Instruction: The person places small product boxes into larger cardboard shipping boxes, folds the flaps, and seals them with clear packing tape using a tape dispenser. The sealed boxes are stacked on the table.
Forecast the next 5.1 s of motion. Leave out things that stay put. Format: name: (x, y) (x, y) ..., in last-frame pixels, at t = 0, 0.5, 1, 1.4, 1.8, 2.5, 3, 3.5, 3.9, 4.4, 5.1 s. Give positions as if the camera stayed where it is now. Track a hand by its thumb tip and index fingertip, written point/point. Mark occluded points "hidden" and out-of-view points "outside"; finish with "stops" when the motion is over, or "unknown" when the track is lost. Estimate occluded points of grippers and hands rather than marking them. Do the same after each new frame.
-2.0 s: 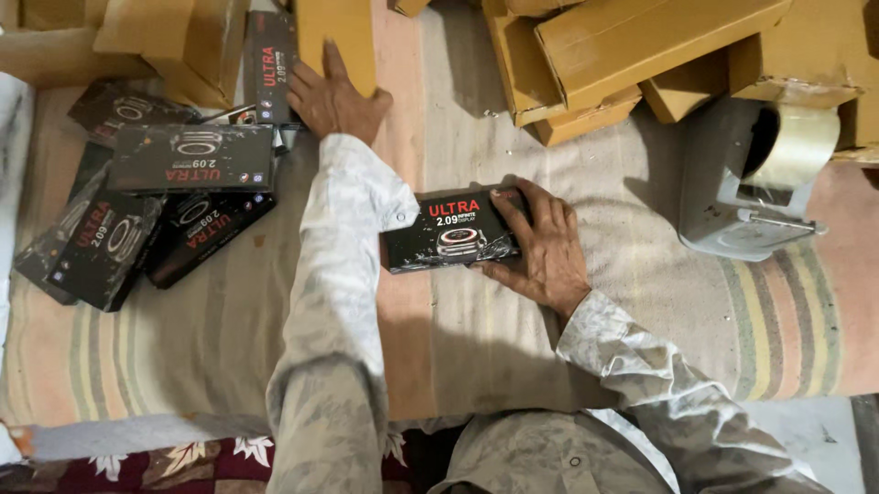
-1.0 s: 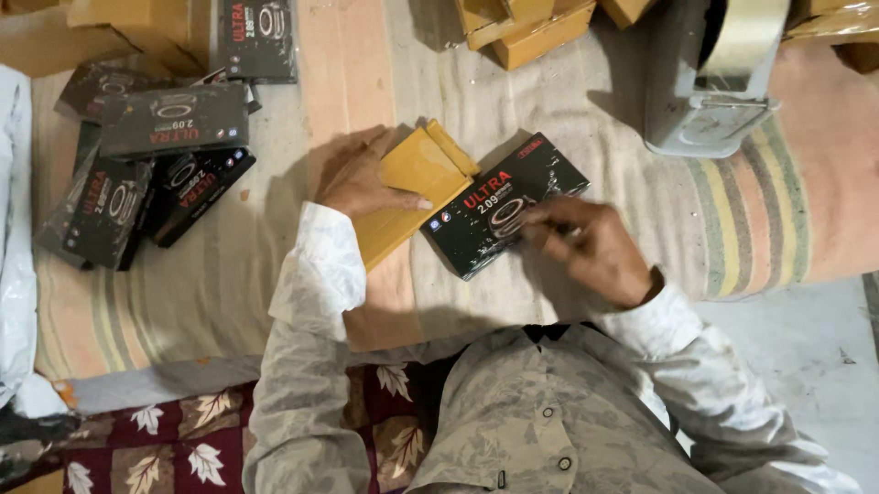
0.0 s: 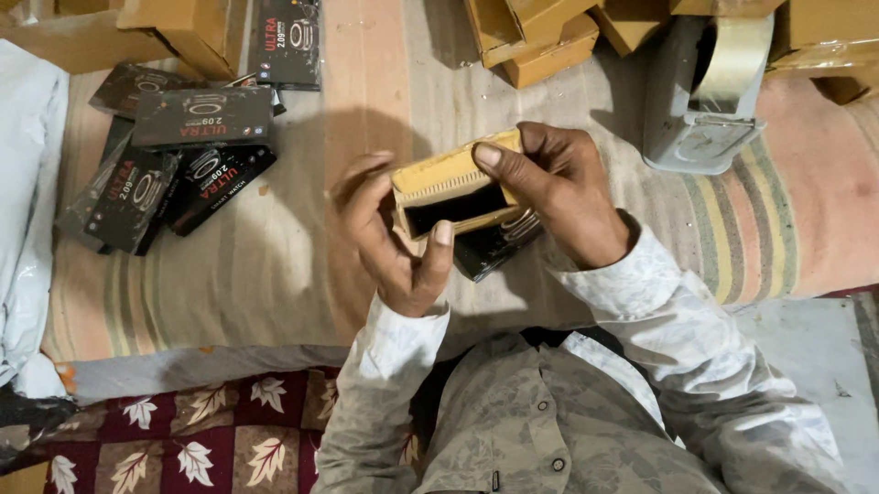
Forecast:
black ULTRA smartwatch box: (494, 247) (494, 247) (494, 247) (494, 247) (494, 247) (481, 243) (488, 248) (625, 124) (534, 151) (501, 185) (480, 148)
small brown cardboard shipping box: (457, 189) (468, 184) (489, 184) (492, 190) (494, 193) (396, 161) (429, 161) (478, 161) (481, 167) (493, 175) (470, 161)
left hand: (446, 228)/(392, 178) (438, 204)/(439, 158) (457, 195)/(448, 160) (475, 199)/(461, 167) (461, 193)/(429, 155) (341, 169)/(329, 155) (391, 154)/(381, 140) (427, 158)/(437, 148) (403, 181)/(448, 146) (434, 196)/(435, 140) (431, 155)/(402, 137)
right hand: (486, 155)/(483, 169) (512, 162)/(508, 148) (530, 178)/(553, 103) (558, 180)/(561, 113) (581, 167)/(567, 144) (513, 219)/(546, 175) (517, 225)/(526, 195) (724, 129)/(770, 74) (548, 171)/(548, 98) (533, 182)/(557, 101) (547, 131)/(538, 113)

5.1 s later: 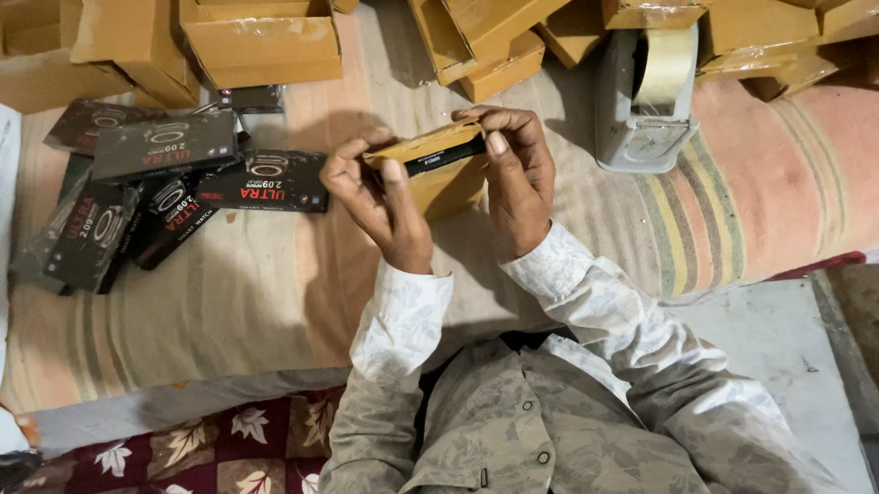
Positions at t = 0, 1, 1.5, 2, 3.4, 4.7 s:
black ULTRA smartwatch box: (442, 156) (435, 174) (441, 177) (432, 180) hidden hidden
small brown cardboard shipping box: (433, 167) (436, 172) (445, 180) (434, 176) (443, 171) (559, 218)
left hand: (395, 164)/(367, 149) (379, 139)/(385, 132) (375, 158)/(400, 156) (414, 189)/(378, 149) (395, 169)/(415, 154) (615, 193)/(590, 182)
right hand: (501, 135)/(492, 120) (483, 152)/(490, 138) (496, 142)/(497, 141) (475, 154)/(474, 151) (484, 147)/(487, 149) (683, 106)/(717, 87)

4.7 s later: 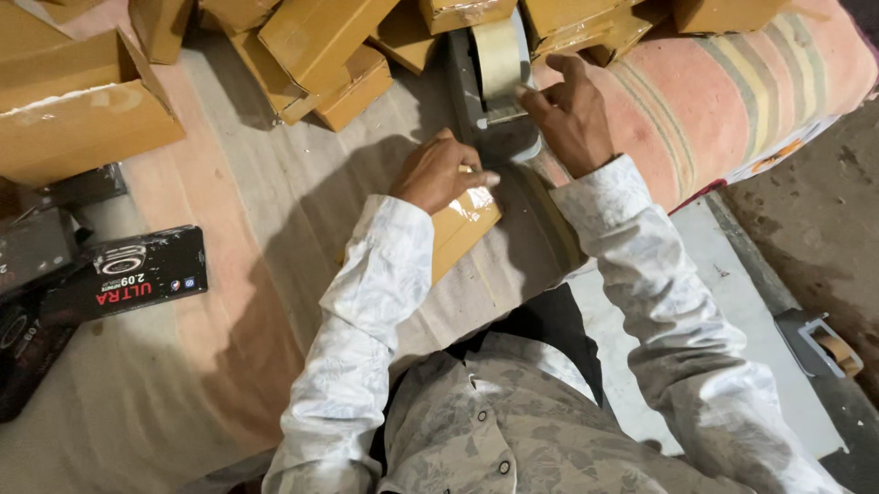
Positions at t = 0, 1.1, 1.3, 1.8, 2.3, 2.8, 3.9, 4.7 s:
small brown cardboard shipping box: (450, 222) (469, 218) (469, 218) (444, 219) (340, 245) (330, 240) (297, 242) (318, 244)
strip of clear tape: hidden (514, 139) (512, 145) (505, 160) (416, 257) (357, 258) hidden hidden
left hand: (494, 184)/(469, 179) (471, 153)/(471, 153) (469, 165)/(467, 164) (458, 142)/(438, 156) (300, 243)/(271, 229) (293, 265)/(270, 243) (222, 254)/(219, 222) (278, 246)/(233, 238)
right hand: (525, 89)/(551, 62) (531, 126)/(551, 119) (529, 130)/(538, 132) (522, 164)/(525, 165) (421, 239)/(413, 149) (357, 247)/(390, 146) (344, 251)/(324, 204) (310, 203)/(331, 191)

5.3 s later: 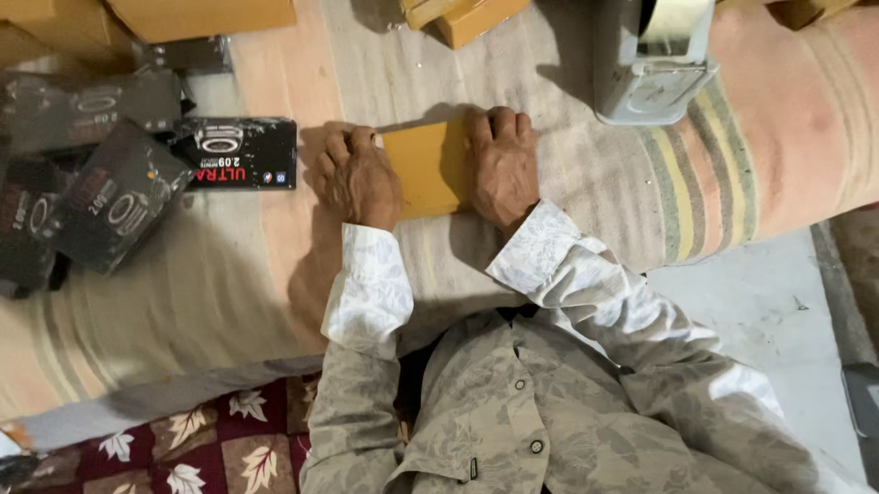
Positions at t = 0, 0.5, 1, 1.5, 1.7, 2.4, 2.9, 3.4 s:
small brown cardboard shipping box: (429, 167) (465, 153) (451, 160) (449, 165) (452, 168) (442, 162) (437, 158) (445, 165)
left hand: (382, 145)/(372, 135) (444, 129)/(433, 122) (456, 218)/(431, 152) (411, 148)/(397, 138) (436, 150)/(426, 139) (459, 218)/(423, 130) (428, 155)/(407, 130) (422, 150)/(403, 139)
right hand: (467, 143)/(470, 112) (464, 121)/(479, 106) (489, 214)/(492, 135) (483, 122)/(497, 103) (452, 140)/(465, 117) (445, 208)/(456, 117) (435, 156)/(458, 117) (461, 134)/(467, 105)

